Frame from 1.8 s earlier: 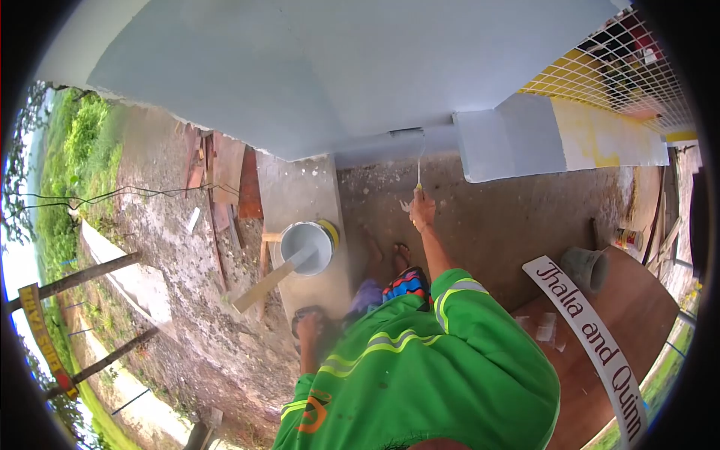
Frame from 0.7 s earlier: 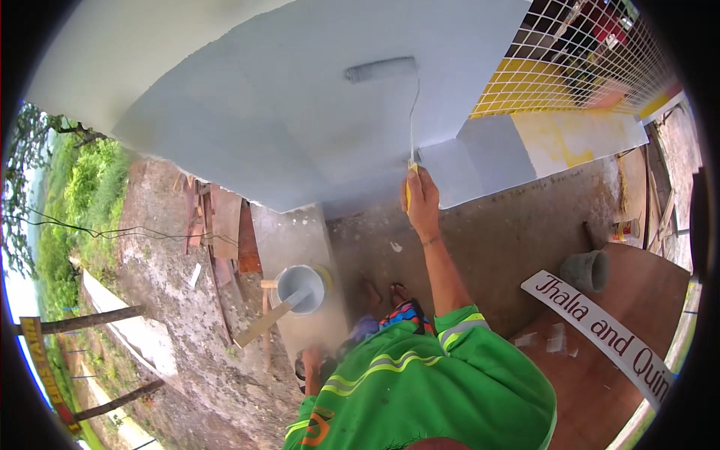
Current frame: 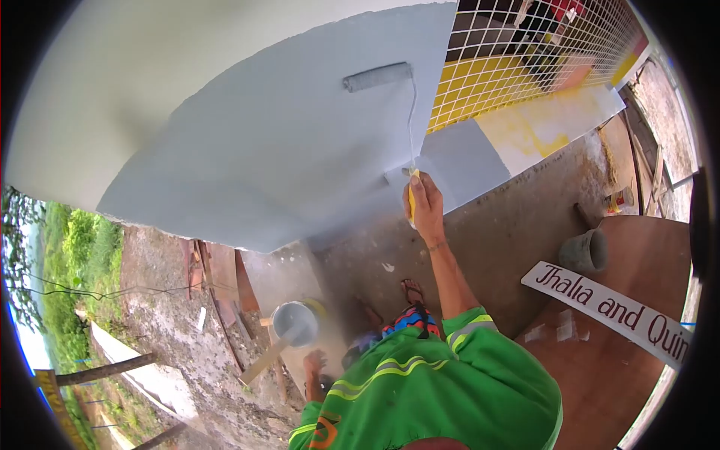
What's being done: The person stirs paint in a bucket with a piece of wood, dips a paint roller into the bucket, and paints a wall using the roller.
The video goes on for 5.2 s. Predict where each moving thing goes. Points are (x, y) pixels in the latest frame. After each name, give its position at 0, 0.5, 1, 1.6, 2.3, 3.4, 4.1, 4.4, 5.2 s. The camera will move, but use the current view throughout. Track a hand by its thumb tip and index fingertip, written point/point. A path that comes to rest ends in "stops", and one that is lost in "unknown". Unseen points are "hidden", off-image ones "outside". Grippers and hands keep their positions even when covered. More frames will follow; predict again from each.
paint roller with yellow handle: (411, 121) (419, 185) (456, 131) (454, 125) (428, 192) (381, 169) (390, 109) (395, 128) (364, 184)
left hand: (317, 349)/(322, 351) (349, 363)/(350, 357) (347, 346)/(354, 350) (359, 350)/(360, 349) (362, 355)/(368, 355) (359, 386)/(355, 387) (354, 385)/(351, 385) (343, 384)/(349, 387) (362, 393)/(355, 395)
right hand: (415, 178)/(404, 177) (430, 221)/(428, 226) (471, 176)/(463, 183) (468, 171)/(457, 175) (438, 226)/(438, 233) (390, 217)/(386, 217) (396, 173)/(385, 170) (403, 187)/(395, 183) (374, 229)/(370, 229)

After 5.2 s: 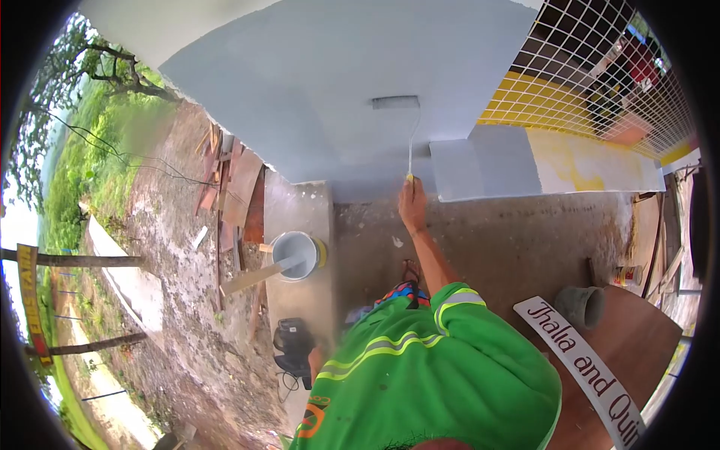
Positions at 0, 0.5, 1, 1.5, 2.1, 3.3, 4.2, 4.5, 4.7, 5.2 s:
paint roller with yellow handle: (412, 138) (371, 99) (366, 161) (343, 228) (376, 75) (398, 174) (442, 110) (426, 167) (426, 163) (379, 106)
left hand: (331, 348)/(324, 349) (324, 351)/(320, 354) (329, 362)/(324, 360) (306, 350)/(317, 349) (309, 342)/(309, 341) (309, 368)/(306, 365) (319, 362)/(314, 361) (309, 357)/(306, 354) (307, 351)/(305, 346) (315, 360)/(312, 355)
right hand: (407, 181)/(403, 181) (369, 156)/(363, 152) (361, 199)/(363, 199) (365, 262)/(372, 258) (370, 125)/(366, 121) (395, 207)/(393, 212) (437, 155)/(430, 154) (423, 200)/(419, 207) (417, 203)/(413, 205) (372, 155)/(369, 151)

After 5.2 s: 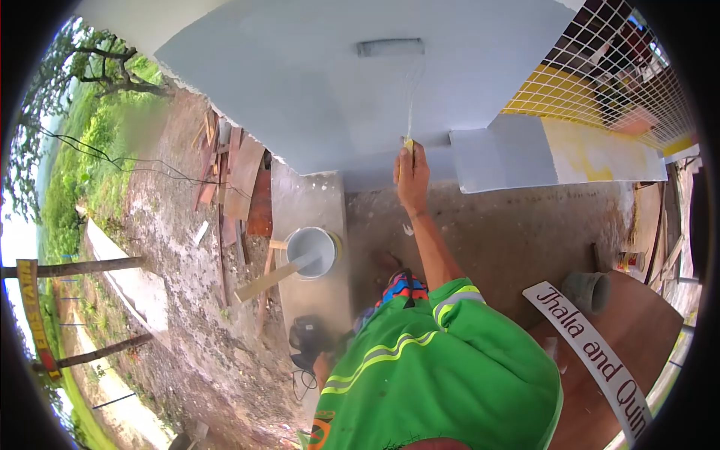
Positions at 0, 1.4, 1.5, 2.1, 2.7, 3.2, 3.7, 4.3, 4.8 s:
paint roller with yellow handle: (411, 96) (370, 166) (368, 172) (362, 146) (341, 50) (342, 41) (392, 44) (393, 166) (408, 178)
left hand: (336, 358)/(333, 353) (326, 368)/(335, 370) (324, 369)/(332, 372) (336, 369)/(336, 370) (345, 359)/(340, 359) (336, 355)/(346, 352) (346, 356)/(342, 354) (330, 370)/(331, 369) (323, 366)/(332, 369)
right hand: (405, 149)/(400, 144) (366, 203)/(366, 205) (366, 206)/(366, 209) (358, 191)/(355, 193) (334, 119)/(332, 110) (338, 114)/(336, 104) (382, 113)/(376, 106) (391, 201)/(391, 204) (403, 202)/(401, 210)

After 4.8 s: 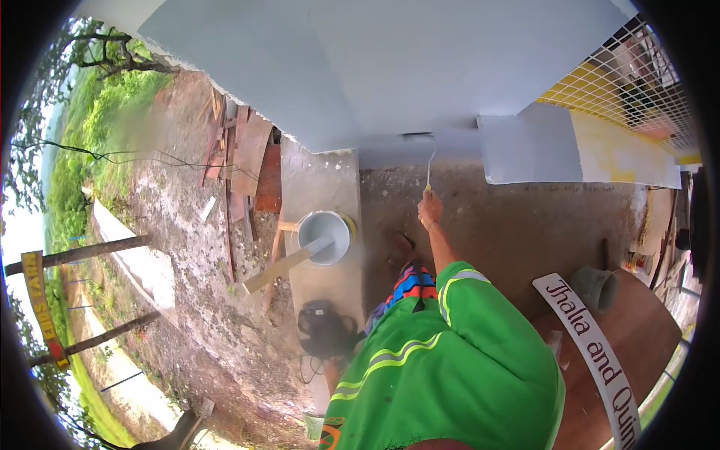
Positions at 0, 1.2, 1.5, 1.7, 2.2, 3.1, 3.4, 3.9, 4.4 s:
paint roller with yellow handle: (430, 162) (490, 88) (432, 178) (383, 187) (336, 218) (320, 237) (321, 236) (307, 235) (320, 238)
wooden stirring stick: (286, 264) (286, 264) (286, 264) (286, 264) (281, 272) (280, 266) (277, 264) (289, 280) (295, 277)
left hand: (333, 355)/(342, 358) (347, 338)/(340, 337) (287, 320)/(292, 313) (245, 292)/(245, 286) (256, 287)/(245, 285) (270, 278)/(254, 280) (268, 276)/(251, 278) (277, 296)/(258, 296) (281, 290)/(265, 292)
right hand: (424, 188)/(422, 196) (481, 146)/(472, 141) (430, 230)/(434, 225) (409, 235)/(412, 227) (379, 220)/(370, 208) (337, 229)/(335, 228) (336, 229)/(335, 228) (323, 224)/(321, 226) (333, 228)/(333, 227)

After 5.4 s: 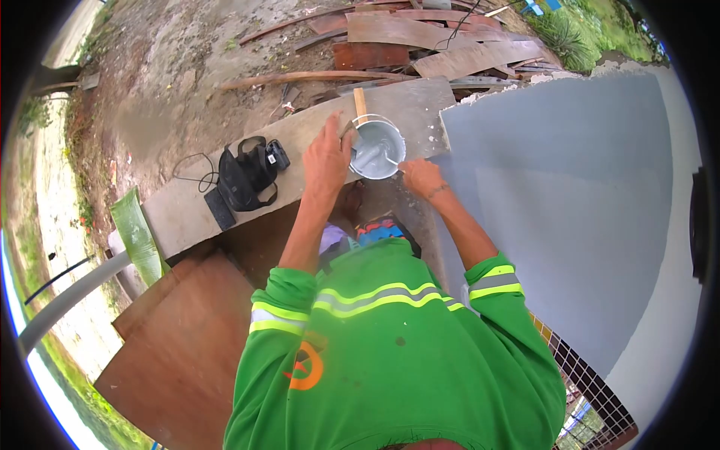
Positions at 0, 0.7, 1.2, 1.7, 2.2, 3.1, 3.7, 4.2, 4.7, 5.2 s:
paint roller with yellow handle: (388, 157) (396, 144) (397, 147) (398, 144) (386, 161) (388, 148) (394, 150) (389, 153) (386, 148) (397, 152)
wooden stirring stick: (350, 135) (356, 130) (366, 121) (376, 126) (367, 131) (361, 144) (357, 139) (352, 141) (346, 135) (347, 151)
left hand: (351, 135)/(340, 113) (361, 137)/(351, 116) (371, 112)/(366, 89) (384, 134)/(387, 111) (364, 140)/(367, 118) (355, 151)/(364, 123) (358, 146)/(360, 120) (352, 142)/(345, 119) (345, 136)/(334, 114) (352, 157)/(348, 128)
right hand: (409, 171)/(404, 167) (411, 168)/(409, 165) (411, 174)/(408, 170) (408, 167)/(407, 166) (393, 177)/(395, 176) (408, 168)/(403, 157) (411, 172)/(406, 166) (410, 174)/(409, 171) (414, 175)/(406, 165) (410, 170)/(406, 165)

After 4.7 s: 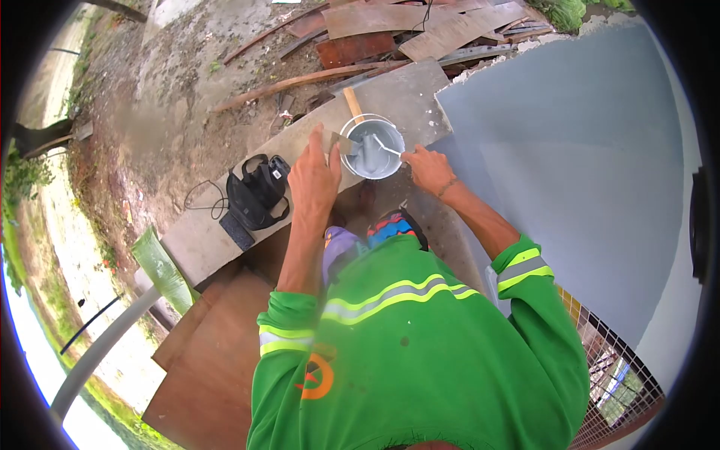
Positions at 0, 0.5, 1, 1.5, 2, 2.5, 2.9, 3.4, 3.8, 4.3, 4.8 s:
paint roller with yellow handle: (384, 147) (396, 148) (388, 140) (392, 148) (402, 162) (404, 161) (406, 162) (380, 154) (354, 148) (337, 162) (335, 171)
wooden stirring stick: (340, 143) (343, 159) (347, 143) (344, 134) (340, 125) (338, 129) (359, 158) (323, 145) (292, 148) (276, 123) (278, 125)
paint bucket with yellow label: (374, 148) (374, 148) (374, 148) (374, 148) (374, 148) (374, 148) (378, 146) (343, 141) (326, 130) (322, 139) (322, 139)
left hand: (335, 148)/(320, 128) (342, 174)/(331, 146) (349, 155)/(337, 130) (341, 135)/(325, 113) (356, 142)/(341, 132) (360, 134)/(354, 129) (374, 154)/(370, 146) (347, 146)/(342, 139) (319, 144)/(315, 137) (265, 104)/(257, 92) (266, 88)/(263, 78)
right hand: (416, 169)/(407, 161) (411, 164)/(407, 160) (406, 164)/(402, 157) (416, 169)/(409, 162) (434, 198)/(431, 183) (432, 205)/(430, 186) (434, 206)/(432, 187) (412, 198)/(411, 178) (380, 195)/(380, 177) (349, 210)/(354, 200) (341, 211)/(346, 199)

